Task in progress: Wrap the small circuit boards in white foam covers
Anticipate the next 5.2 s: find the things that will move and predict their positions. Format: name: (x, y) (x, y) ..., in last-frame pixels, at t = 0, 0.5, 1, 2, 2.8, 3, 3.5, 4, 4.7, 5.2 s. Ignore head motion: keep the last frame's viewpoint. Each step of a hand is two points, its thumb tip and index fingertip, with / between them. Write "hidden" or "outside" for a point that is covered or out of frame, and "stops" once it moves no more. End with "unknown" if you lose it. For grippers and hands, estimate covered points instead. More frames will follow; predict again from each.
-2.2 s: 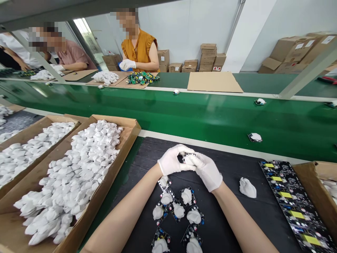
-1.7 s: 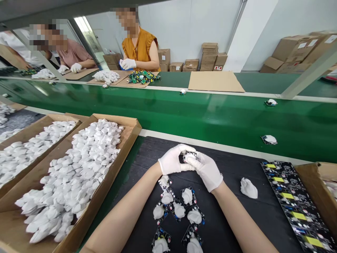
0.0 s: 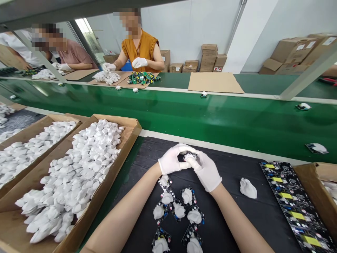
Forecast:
small circuit board with white foam cover: (189, 156) (186, 153) (270, 162) stops
small circuit board with white foam cover: (187, 197) (187, 197) (187, 197) (187, 197) (189, 160) (190, 159) (190, 155) stops
left hand: (193, 164)/(196, 153) (186, 150)/(187, 140) (179, 146)/(181, 139) (181, 148)/(182, 147) (190, 164)/(189, 153) (189, 165)/(190, 152) (194, 164)/(193, 151) (194, 165)/(194, 151) (195, 164)/(195, 151) (192, 164)/(194, 147)
right hand: (187, 157)/(187, 152) (194, 153)/(191, 148) (186, 160)/(187, 145) (182, 190)/(175, 181) (187, 160)/(187, 152) (187, 160)/(187, 151) (193, 157)/(193, 146) (193, 158)/(190, 153) (191, 160)/(191, 144) (203, 152)/(197, 145)

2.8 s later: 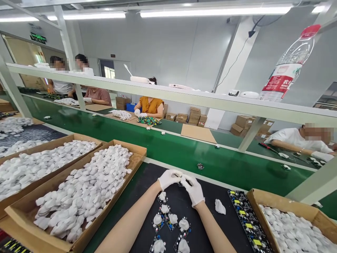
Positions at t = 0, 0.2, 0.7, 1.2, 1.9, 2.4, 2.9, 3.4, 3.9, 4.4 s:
left hand: (183, 180)/(182, 176) (182, 180)/(183, 175) (185, 183)/(184, 176) (184, 186)/(185, 176) (185, 184)/(186, 174) (184, 184)/(185, 174) (182, 186)/(185, 176) (182, 186)/(183, 176) (185, 185)/(186, 172) (184, 190)/(187, 178)
right hand: (181, 179)/(180, 175) (181, 179)/(181, 175) (185, 176)/(185, 170) (184, 179)/(183, 176) (183, 180)/(183, 170) (191, 175)/(187, 171) (187, 179)/(187, 172) (186, 177)/(183, 174) (187, 176)/(184, 173) (184, 179)/(183, 182)

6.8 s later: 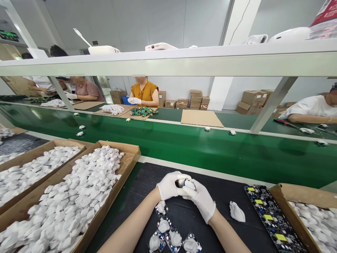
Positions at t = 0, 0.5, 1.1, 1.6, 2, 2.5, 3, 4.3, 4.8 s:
left hand: (190, 194)/(192, 181) (190, 195)/(191, 180) (185, 193)/(185, 179) (190, 196)/(188, 179) (190, 198)/(192, 181) (190, 200)/(192, 183) (191, 200)/(192, 184) (190, 196)/(192, 179) (191, 198)/(192, 182)
right hand: (181, 187)/(182, 184) (186, 180)/(184, 184) (180, 186)/(183, 181) (186, 179)/(185, 183) (187, 180)/(183, 184) stops

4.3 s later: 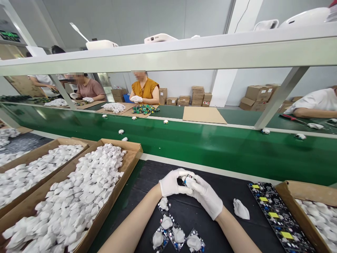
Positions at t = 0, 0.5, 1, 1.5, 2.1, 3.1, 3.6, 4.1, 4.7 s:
small circuit board with white foam cover: (187, 181) (188, 182) (189, 185) (189, 185) (187, 180) (189, 183) (189, 182) (191, 176) (188, 180)
left hand: (193, 193)/(195, 176) (194, 195)/(195, 179) (194, 198)/(195, 180) (192, 199)/(195, 182) (193, 192)/(194, 176) (192, 197)/(195, 180) (192, 193)/(194, 176) (192, 184)/(192, 169) (192, 191)/(190, 176)
right hand: (189, 180)/(185, 176) (189, 179)/(185, 181) (188, 179)/(185, 182) (185, 182)/(184, 186) (192, 179)/(188, 182) (186, 181)/(185, 183) (194, 176)/(186, 178) (194, 175)/(189, 173) (187, 176)/(186, 183)

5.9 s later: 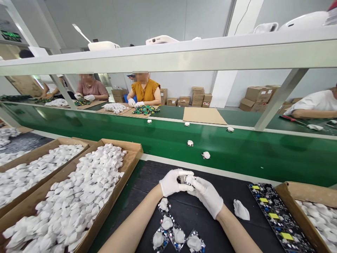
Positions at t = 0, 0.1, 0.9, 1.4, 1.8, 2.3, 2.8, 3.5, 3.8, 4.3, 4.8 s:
left hand: (193, 191)/(194, 175) (192, 192)/(193, 176) (191, 191)/(193, 176) (193, 189)/(193, 174) (196, 193)/(195, 175) (196, 192)/(194, 173) (195, 193)/(194, 175) (195, 193)/(195, 175) (194, 192)/(195, 176) (193, 191)/(196, 178) (195, 197)/(196, 177)
right hand: (189, 178)/(187, 182) (186, 181)/(188, 184) (185, 180)/(188, 186) (195, 176)/(193, 183) (192, 178)/(193, 184) (193, 178)/(191, 183) (193, 180)/(195, 187) (191, 178)/(193, 185) (189, 178)/(190, 184) (186, 181)/(187, 184) (189, 179)/(189, 189)

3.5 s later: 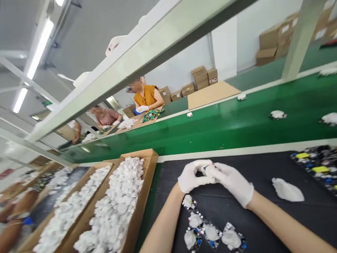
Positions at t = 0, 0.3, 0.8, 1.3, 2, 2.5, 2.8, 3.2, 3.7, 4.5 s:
left hand: (214, 182)/(211, 162) (214, 182)/(211, 164) (213, 181)/(213, 165) (217, 187)/(213, 164) (214, 181)/(209, 165) (212, 183)/(209, 165) (213, 180)/(207, 164) (214, 185)/(208, 166) (217, 190)/(209, 168) (212, 182)/(206, 166)
right hand: (204, 168)/(210, 174) (202, 169)/(207, 174) (201, 172)/(205, 175) (203, 170)/(209, 179) (200, 172)/(203, 175) (200, 174)/(204, 174) (201, 177)/(202, 170) (202, 170)/(206, 176) (200, 171)/(207, 179) (209, 170)/(210, 166)

